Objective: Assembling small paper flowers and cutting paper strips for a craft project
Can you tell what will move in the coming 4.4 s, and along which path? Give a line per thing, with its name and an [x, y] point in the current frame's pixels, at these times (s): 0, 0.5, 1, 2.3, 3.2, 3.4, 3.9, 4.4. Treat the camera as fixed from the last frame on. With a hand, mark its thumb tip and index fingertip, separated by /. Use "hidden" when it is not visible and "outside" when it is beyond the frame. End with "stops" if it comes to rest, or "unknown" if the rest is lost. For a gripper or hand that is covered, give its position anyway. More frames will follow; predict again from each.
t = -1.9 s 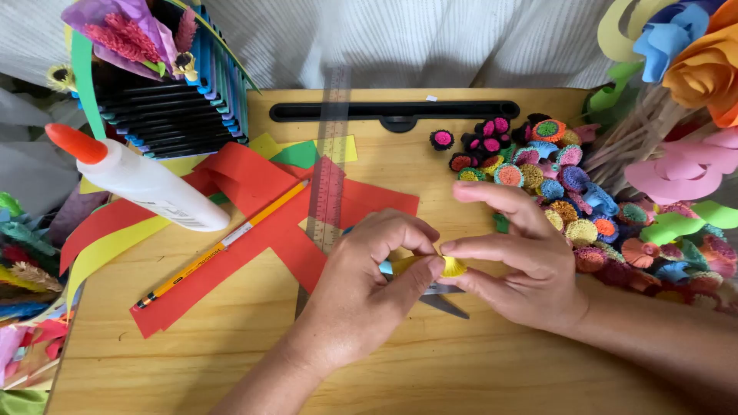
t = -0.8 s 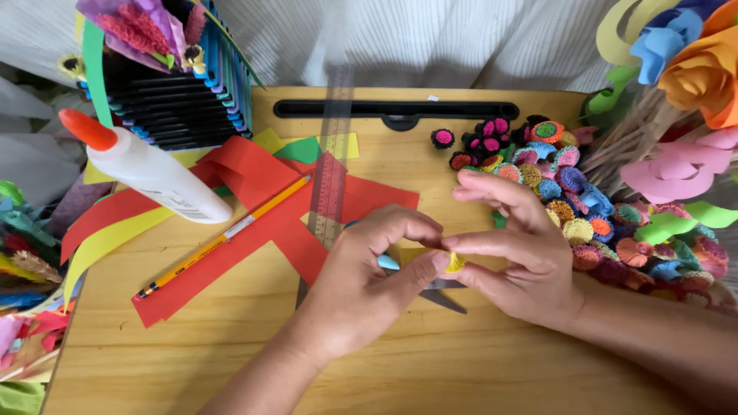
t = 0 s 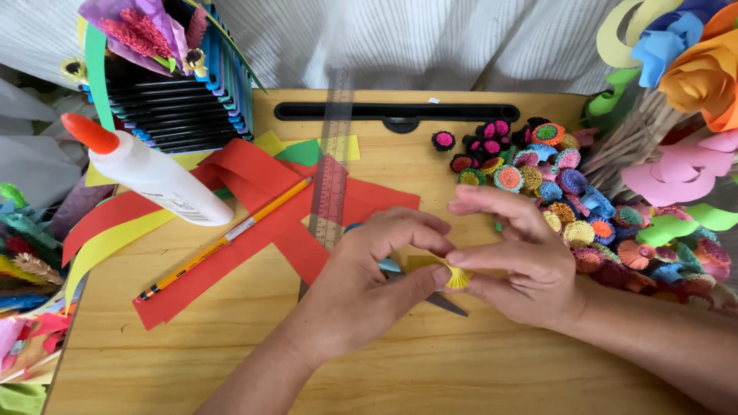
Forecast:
yellow fringed paper flower: [453, 276] [443, 250] [448, 244] [448, 246] [445, 243] [448, 243] [439, 229] [440, 228]
left hand: [447, 273]/[450, 257] [436, 249]/[441, 243] [441, 253]/[450, 248] [433, 252]/[427, 214] [424, 248]/[435, 218] [426, 242]/[436, 240] [344, 210]/[350, 220] [429, 243]/[424, 232]
right hand: [459, 278]/[453, 259] [455, 274]/[448, 211] [460, 271]/[454, 234] [455, 265]/[456, 223] [457, 263]/[460, 226] [454, 262]/[459, 224] [450, 248]/[456, 206] [449, 246]/[456, 218]

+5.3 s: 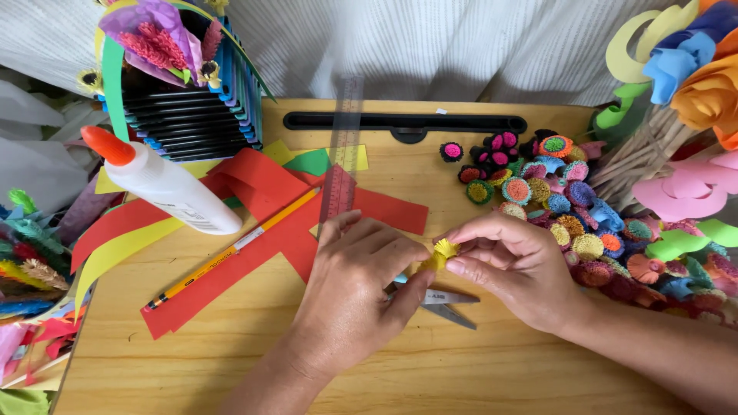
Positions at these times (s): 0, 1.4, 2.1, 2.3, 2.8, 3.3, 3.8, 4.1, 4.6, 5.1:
yellow fringed paper flower: [441, 252] [441, 247] [436, 247] [435, 246] [438, 248] [433, 246] [434, 242] [434, 246] [428, 262] [426, 266]
white glue bottle with orange cap: [168, 187] [168, 187] [168, 187] [168, 187] [168, 187] [168, 187] [168, 187] [109, 162] [389, 134] [362, 177]
left hand: [426, 269]/[426, 261] [420, 254]/[422, 270] [419, 252]/[418, 258] [403, 247]/[412, 261] [430, 252]/[420, 265] [439, 266]/[426, 244] [222, 199]/[219, 138] [181, 209]/[183, 176] [408, 195]/[377, 143] [407, 219]/[394, 198]
right hand: [457, 266]/[452, 241] [451, 265]/[450, 242] [449, 261]/[448, 239] [451, 257]/[448, 239] [448, 262]/[446, 242] [450, 256]/[450, 238] [455, 252]/[453, 235] [451, 257]/[450, 236] [442, 274]/[441, 266] [444, 275]/[430, 270]

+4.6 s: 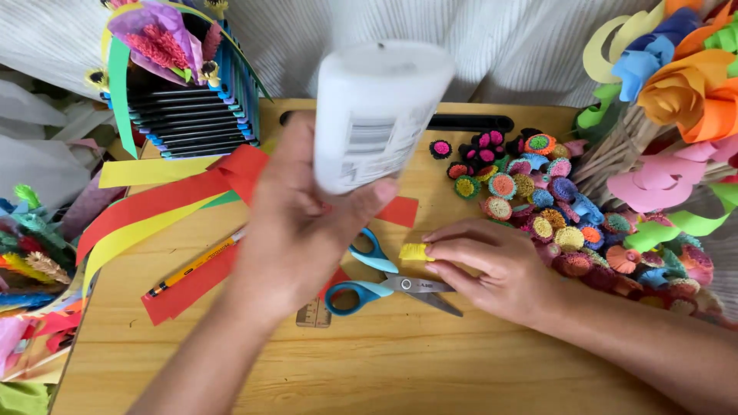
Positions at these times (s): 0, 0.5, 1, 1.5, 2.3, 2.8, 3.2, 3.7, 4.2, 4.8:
white glue bottle with orange cap: [371, 124] [351, 168] [363, 177] [365, 177] [372, 181] [383, 186] [384, 186] [382, 184] [260, 179] [157, 184]
left hand: [393, 183]/[364, 136] [395, 209]/[383, 190] [406, 219]/[397, 203] [409, 220]/[400, 202] [414, 221]/[403, 207] [422, 226]/[414, 201] [421, 228]/[413, 202] [418, 229]/[405, 197] [160, 143]/[228, 151] [156, 193]/[165, 192]
right hand: [429, 263]/[428, 255] [431, 263]/[417, 259] [427, 267]/[418, 262] [429, 264]/[422, 260] [426, 266]/[428, 244] [427, 264]/[430, 240] stops

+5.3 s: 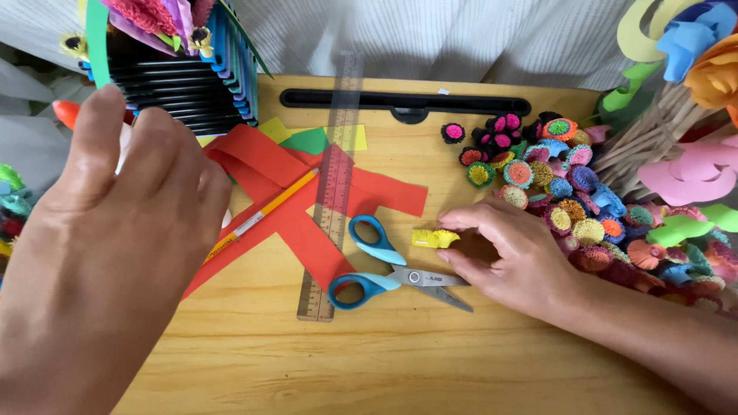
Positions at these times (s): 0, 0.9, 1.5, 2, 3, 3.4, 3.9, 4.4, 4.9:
white glue bottle with orange cap: [125, 144] [153, 167] stops
left hand: [157, 192]/[163, 176] [412, 254]/[418, 228] [421, 261]/[435, 239] [419, 245]/[424, 258] [408, 260]/[409, 251] [409, 265]/[415, 257] [407, 264]/[415, 260] [409, 268]/[416, 262] [404, 266]/[422, 254]
right hand: [441, 250]/[445, 223] [450, 250]/[462, 209] [446, 255]/[451, 210] [447, 264]/[448, 217] [452, 260]/[453, 218] [450, 262]/[452, 220] [452, 261]/[453, 220] [450, 263]/[455, 218] [447, 265]/[450, 222]

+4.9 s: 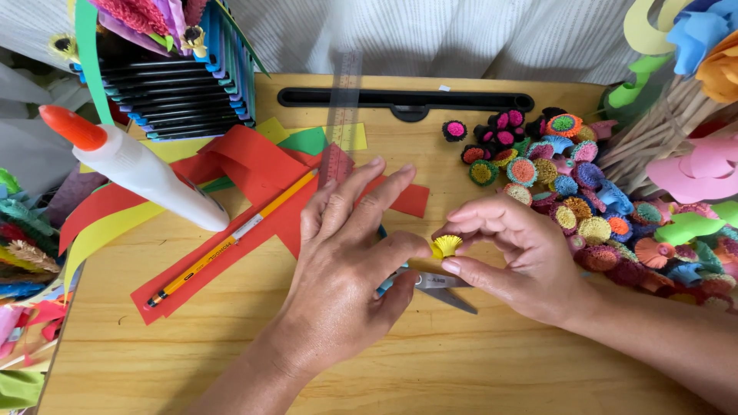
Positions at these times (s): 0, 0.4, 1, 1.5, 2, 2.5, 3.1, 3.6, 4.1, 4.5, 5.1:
yellow fringed paper flower: [445, 247] [443, 252] [443, 254] [445, 259] [444, 260] [443, 261] [444, 263] [444, 257] [443, 257] [443, 257] [449, 266]
left hand: [405, 268]/[423, 256] [416, 255]/[422, 258] [413, 248]/[409, 273] [418, 255]/[413, 269] [418, 257]/[412, 278] [419, 256]/[414, 273] [428, 266]/[437, 253] [437, 268]/[441, 253] [438, 272]/[435, 259] [435, 265]/[429, 265] [429, 262]/[434, 268]
right hand: [449, 266]/[451, 222] [448, 273]/[449, 226] [449, 273]/[449, 227] [452, 279]/[456, 235] [452, 280]/[455, 236] [449, 279]/[449, 237] [447, 282]/[448, 232] [453, 273]/[441, 209] [453, 271]/[438, 205] [452, 273]/[435, 204] [453, 284]/[429, 207]

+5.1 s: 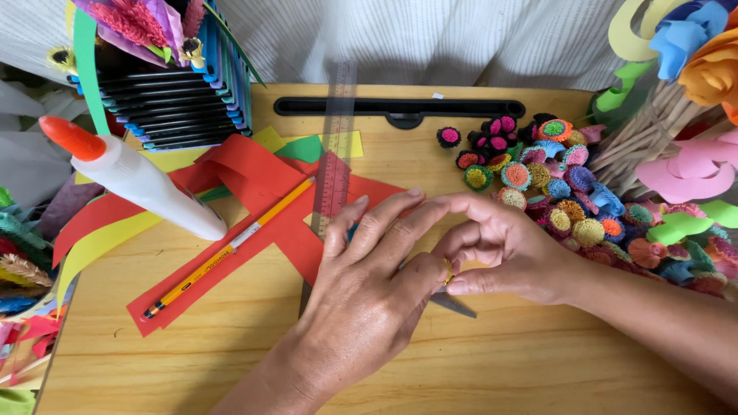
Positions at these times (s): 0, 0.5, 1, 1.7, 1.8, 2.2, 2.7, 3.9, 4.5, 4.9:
yellow fringed paper flower: [447, 271] [447, 291] [424, 270] [455, 251] [453, 252] [459, 260] [458, 266] [461, 279] [469, 284] [472, 295]
left hand: [429, 268]/[434, 273] [437, 290]/[451, 273] [423, 276]/[427, 263] [459, 251]/[455, 237] [459, 252]/[454, 237] [462, 263]/[448, 229] [447, 267]/[429, 209] [451, 277]/[430, 204] [457, 275]/[435, 226] [466, 284]/[448, 209]
right hand: [452, 290]/[426, 213] [455, 301]/[420, 206] [445, 294]/[453, 225] [464, 252]/[467, 235] [461, 252]/[464, 236] [468, 252]/[465, 240] [472, 260]/[462, 247] [471, 276]/[462, 259] [476, 284]/[467, 266] [470, 304]/[466, 278]

